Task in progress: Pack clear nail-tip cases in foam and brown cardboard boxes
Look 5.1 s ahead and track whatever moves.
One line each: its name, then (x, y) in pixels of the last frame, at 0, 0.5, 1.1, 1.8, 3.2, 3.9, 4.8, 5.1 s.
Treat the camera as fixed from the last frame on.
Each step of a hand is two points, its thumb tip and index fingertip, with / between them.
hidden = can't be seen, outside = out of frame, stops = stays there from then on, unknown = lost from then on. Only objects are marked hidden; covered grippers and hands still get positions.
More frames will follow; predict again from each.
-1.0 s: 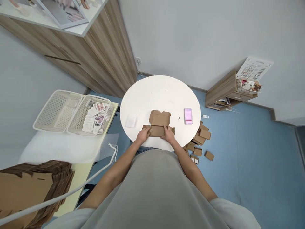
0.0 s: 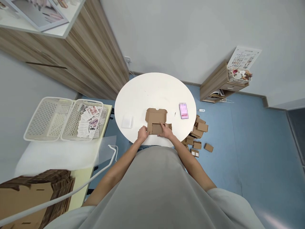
white foam-wrapped packet: (127, 122) (127, 122) (127, 122) (127, 122) (131, 123) (156, 130) (158, 128) (158, 126)
left hand: (149, 131)/(147, 129) (148, 132)/(147, 130) (147, 131)/(148, 130) (147, 131)/(148, 130) (132, 126)/(126, 123) (153, 130)/(150, 124) (153, 127)/(152, 125) (148, 118)/(145, 114)
right hand: (158, 136)/(160, 122) (157, 135)/(160, 121) (170, 128)/(172, 127) (165, 130)/(165, 133) (169, 129)/(167, 132) (159, 128)/(160, 129) (161, 126)/(164, 127) (165, 119)/(167, 117)

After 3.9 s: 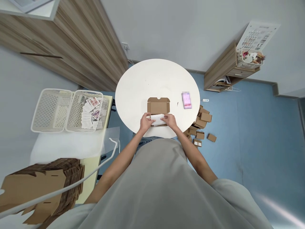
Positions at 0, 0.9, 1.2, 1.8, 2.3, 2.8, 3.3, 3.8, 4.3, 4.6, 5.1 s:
brown cardboard mailer box: (158, 111) (158, 111) (159, 113) (160, 112) (160, 118) stops
left hand: (154, 120)/(151, 115) (155, 117)/(154, 115) (149, 109)/(146, 105) (152, 109)/(147, 101) (152, 125)/(153, 116) (152, 127)/(154, 122) (151, 124)/(153, 122) (151, 124)/(153, 122) (152, 121)/(153, 121) (153, 119)/(152, 116) (153, 118)/(153, 116)
right hand: (161, 118)/(162, 120) (163, 117)/(166, 117) (167, 109)/(169, 107) (168, 109)/(168, 104) (170, 125)/(168, 116) (167, 127)/(168, 124) (169, 124)/(169, 123) (170, 124)/(169, 122) (169, 120)/(167, 120) (170, 118)/(169, 116) (170, 116)/(169, 115)

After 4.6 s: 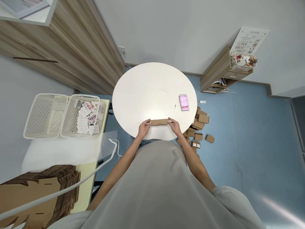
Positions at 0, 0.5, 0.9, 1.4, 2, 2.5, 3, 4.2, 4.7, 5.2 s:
brown cardboard mailer box: (160, 122) (159, 121) (160, 125) (164, 141) (183, 143) (208, 135) (211, 137) hidden hidden hidden
left hand: (151, 122)/(150, 119) (151, 121)/(151, 119) (152, 127)/(151, 124) (158, 145)/(157, 141) (176, 146)/(175, 142) (202, 140)/(199, 135) (200, 139)/(197, 134) (124, 141)/(125, 141) (83, 145)/(84, 145) (65, 135)/(68, 136)
right hand: (168, 120)/(167, 118) (168, 119)/(167, 118) (169, 125)/(168, 122) (170, 147)/(171, 146) (190, 152)/(190, 151) (219, 144)/(217, 142) (215, 141)/(213, 139) (129, 138)/(133, 135) (86, 130)/(91, 129) (95, 124)/(92, 120)

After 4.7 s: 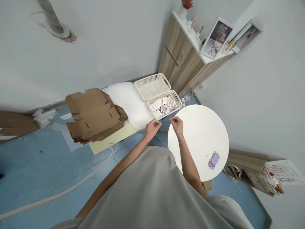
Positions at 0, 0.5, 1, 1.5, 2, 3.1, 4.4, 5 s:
card of pink-purple nail tips: hidden hidden (161, 112) (160, 115) (171, 129) (194, 142) (201, 152) (195, 150)
left hand: (161, 123)/(160, 124) (157, 107)/(156, 109) (158, 107)/(158, 108) (160, 110)/(158, 111) (169, 126)/(168, 128) (199, 151)/(197, 145) (213, 166)/(207, 155) (205, 153)/(200, 144)
right hand: (170, 119)/(170, 119) (163, 113)/(164, 109) (163, 111)/(164, 108) (161, 118)/(161, 110) (175, 133)/(175, 132) (206, 151)/(202, 149) (220, 164)/(213, 159) (210, 156)/(205, 157)

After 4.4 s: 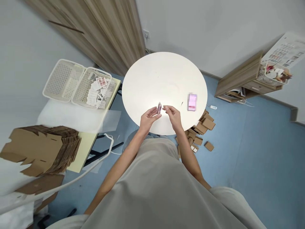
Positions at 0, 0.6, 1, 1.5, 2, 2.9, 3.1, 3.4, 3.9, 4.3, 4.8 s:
card of pink-purple nail tips: (159, 108) (154, 110) (146, 108) (141, 108) stops
clear hinged plastic case: hidden hidden hidden hidden hidden (65, 87) (54, 86) (82, 88) (137, 104) (154, 115) (155, 114)
left hand: (162, 115)/(158, 107) (149, 107)/(146, 101) (138, 104)/(137, 100) (113, 101)/(112, 98) (67, 93)/(69, 92) (53, 99)/(60, 100) (48, 91)/(58, 89) (76, 91)/(86, 81) (134, 107)/(142, 99) (151, 117)/(156, 109) (150, 118)/(154, 108)
right hand: (165, 107)/(163, 107) (154, 107)/(155, 111) (141, 104)/(144, 107) (133, 100)/(141, 99) (73, 83)/(80, 78) (60, 91)/(68, 84) (53, 91)/(62, 84) (79, 96)/(88, 87) (133, 111)/(141, 105) (155, 119)/(158, 117) (158, 103)/(160, 107)

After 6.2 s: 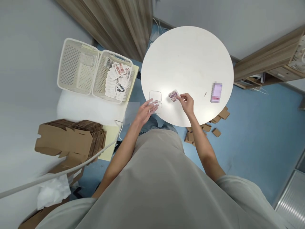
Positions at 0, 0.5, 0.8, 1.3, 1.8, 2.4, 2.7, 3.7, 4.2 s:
card of pink-purple nail tips: (173, 96) (173, 107) (175, 108) (175, 108) (176, 109) (177, 109) (177, 107) (167, 104) (161, 102)
clear hinged plastic case: (154, 104) (173, 103) (177, 104) (179, 104) (179, 106) (179, 108) (180, 107) (168, 104) (160, 102)
left hand: (155, 103)/(154, 99) (170, 101)/(172, 99) (174, 101)/(176, 99) (176, 100)/(177, 98) (177, 102)/(178, 100) (175, 100)/(178, 100) (177, 101)/(178, 99) (166, 107)/(163, 105) (158, 105)/(158, 102)
right hand: (178, 96)/(179, 97) (179, 105)/(180, 106) (180, 106)/(181, 107) (180, 106)/(179, 106) (190, 93)/(187, 101) (188, 109)/(185, 107) (185, 112)/(184, 112) (170, 108)/(170, 113) (164, 108)/(163, 109)

